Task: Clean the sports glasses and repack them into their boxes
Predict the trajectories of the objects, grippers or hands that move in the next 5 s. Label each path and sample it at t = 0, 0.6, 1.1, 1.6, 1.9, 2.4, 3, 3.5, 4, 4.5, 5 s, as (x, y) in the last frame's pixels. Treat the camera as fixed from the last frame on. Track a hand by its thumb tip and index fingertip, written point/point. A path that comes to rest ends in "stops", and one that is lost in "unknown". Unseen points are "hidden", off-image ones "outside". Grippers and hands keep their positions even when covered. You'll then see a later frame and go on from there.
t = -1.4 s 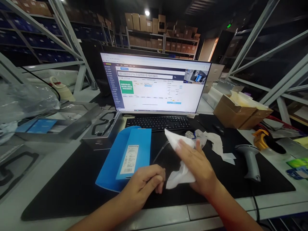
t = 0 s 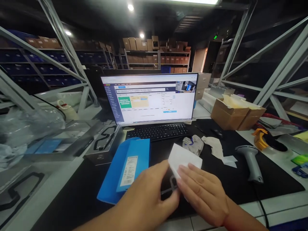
clear sports glasses: (172, 182) (156, 154) (156, 145) (159, 147) (159, 146) (158, 148) (161, 147) (160, 148) (160, 148) (158, 151) (158, 157)
white cleaning tissue: (183, 160) (173, 147) (169, 144) (169, 152) (170, 146) (167, 149) (173, 147) (176, 148) (173, 147) (199, 133) (170, 154)
left hand: (176, 190)/(179, 170) (148, 160)/(154, 146) (149, 149)/(150, 134) (151, 154)/(154, 136) (150, 153)/(153, 134) (147, 154)/(151, 134) (148, 155)/(153, 136) (146, 155)/(152, 136) (146, 153)/(149, 136) (145, 154)/(154, 139) (148, 158)/(159, 145)
right hand: (189, 193)/(177, 183) (180, 142)/(169, 133) (170, 143)/(167, 129) (171, 149)/(163, 131) (179, 135)/(171, 127) (173, 144)/(169, 129) (180, 139)/(175, 127) (181, 140)/(177, 125) (176, 143)/(174, 127) (195, 136)/(204, 120) (179, 163)/(168, 146)

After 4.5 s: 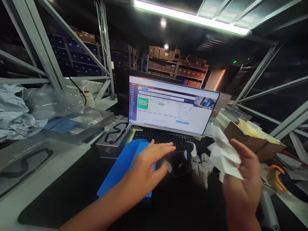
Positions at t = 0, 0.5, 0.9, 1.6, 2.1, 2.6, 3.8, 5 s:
clear sports glasses: (178, 162) (176, 168) (176, 168) (175, 170) (176, 169) (179, 177) (179, 174) (190, 158)
white cleaning tissue: (224, 155) (190, 169) (179, 182) (177, 189) (178, 186) (185, 194) (184, 190) (200, 165)
left hand: (163, 161)/(176, 148) (164, 167)/(180, 156) (167, 168)/(180, 161) (174, 172)/(179, 171) (175, 172)/(179, 170) (171, 176)/(179, 175) (171, 169)/(181, 169) (171, 183)/(191, 172)
right hand: (219, 157)/(231, 142) (197, 182)/(190, 160) (180, 180)/(190, 183) (176, 176)/(188, 185) (176, 176)/(192, 190) (178, 188)/(199, 194) (179, 182)/(197, 193) (200, 152)/(214, 164)

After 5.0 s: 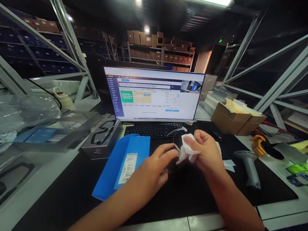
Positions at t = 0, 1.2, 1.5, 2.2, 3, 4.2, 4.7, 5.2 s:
clear sports glasses: (178, 144) (167, 141) (170, 142) (172, 142) (169, 142) (176, 148) (172, 149) (178, 153)
white cleaning tissue: (188, 149) (174, 154) (171, 158) (176, 154) (173, 158) (195, 146) (209, 132) (218, 129)
left hand: (163, 170)/(180, 157) (167, 157)/(169, 150) (167, 156)/(170, 152) (164, 157)/(169, 156) (166, 157)/(168, 162) (165, 160)/(167, 159) (163, 162)/(165, 161) (167, 168)/(169, 166)
right hand: (185, 136)/(201, 145) (178, 147)/(184, 156) (171, 155)/(181, 165) (179, 148)/(189, 158) (175, 152)/(187, 161) (197, 135)/(207, 141) (218, 126)/(227, 136) (225, 132)/(230, 132)

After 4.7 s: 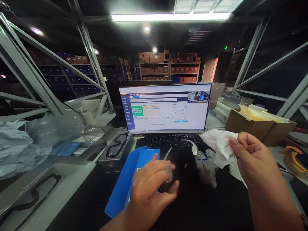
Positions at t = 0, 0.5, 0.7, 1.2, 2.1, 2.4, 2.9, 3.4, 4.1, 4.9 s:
clear sports glasses: (180, 166) (186, 170) (187, 171) (185, 171) (176, 160) (177, 159) (171, 155) (177, 158) (175, 161) (169, 166)
white cleaning tissue: (220, 146) (229, 143) (228, 147) (229, 151) (188, 160) (210, 141) (174, 166) (181, 161) (190, 169) (202, 151)
left hand: (172, 180)/(173, 179) (176, 187)/(177, 186) (177, 186)/(177, 186) (175, 185)/(173, 188) (174, 175)/(174, 176) (172, 174)/(169, 173) (168, 170)/(170, 163) (174, 178)/(178, 158) (163, 168)/(163, 141) (156, 158)/(156, 155)
right hand: (230, 139)/(242, 151) (238, 147)/(245, 147) (238, 153)/(244, 152) (242, 154)/(248, 149) (194, 158)/(185, 143) (215, 137)/(215, 129) (175, 165)/(183, 158) (177, 163)/(190, 157) (189, 169)/(196, 164) (204, 149)/(215, 149)

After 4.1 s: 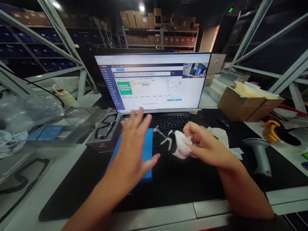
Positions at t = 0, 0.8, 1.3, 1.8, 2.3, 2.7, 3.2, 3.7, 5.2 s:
clear sports glasses: (167, 139) (161, 144) (151, 139) (166, 142) (167, 139) (174, 139) (169, 140) (173, 142) (162, 140)
white cleaning tissue: (183, 145) (195, 128) (178, 144) (165, 156) (168, 154) (175, 151) (170, 152) (179, 149) (168, 148)
left hand: (155, 146)/(153, 119) (146, 137)/(146, 134) (134, 135)/(130, 130) (161, 149)/(156, 141) (159, 148)/(158, 134) (157, 146)/(166, 130) (156, 145)/(160, 127) (157, 148)/(166, 131) (150, 141)/(154, 125)
right hand: (182, 146)/(189, 140) (198, 125)/(209, 125) (182, 147)/(194, 146) (167, 161)/(183, 168) (171, 155)/(189, 162) (180, 148)/(198, 149) (172, 148)/(193, 159) (184, 145)/(202, 146) (176, 143)/(190, 148)

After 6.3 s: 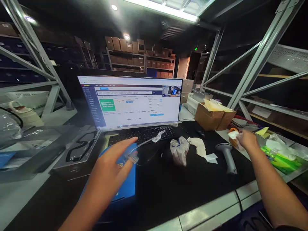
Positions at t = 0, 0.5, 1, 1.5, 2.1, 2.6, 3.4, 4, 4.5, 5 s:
clear sports glasses: (146, 151) (146, 136) (139, 136) (140, 140) (142, 143) (147, 148) (154, 150) (156, 156) (157, 168) (160, 169)
white cleaning tissue: (234, 135) (240, 150) stops
small translucent protective film pieces: (212, 158) (212, 158) (212, 158) (197, 159) (173, 162) (174, 179) (192, 190) (193, 180) (191, 172) (186, 176)
left hand: (136, 153)/(137, 139) (132, 144)/(133, 140) (132, 148)/(133, 151) (135, 147)/(131, 148) (139, 156)/(139, 146) (144, 154)/(144, 148) (150, 158)/(150, 153) (152, 158)/(153, 153) (151, 168)/(158, 159) (148, 173)/(157, 160)
right hand: (237, 133)/(238, 132) (207, 154)/(210, 157) (202, 153)/(206, 153) (208, 154)/(208, 156) (178, 166)/(177, 157) (175, 181)/(172, 181) (190, 187)/(194, 187) (195, 180)/(193, 176) (192, 167)/(193, 169) (186, 174)/(185, 172)

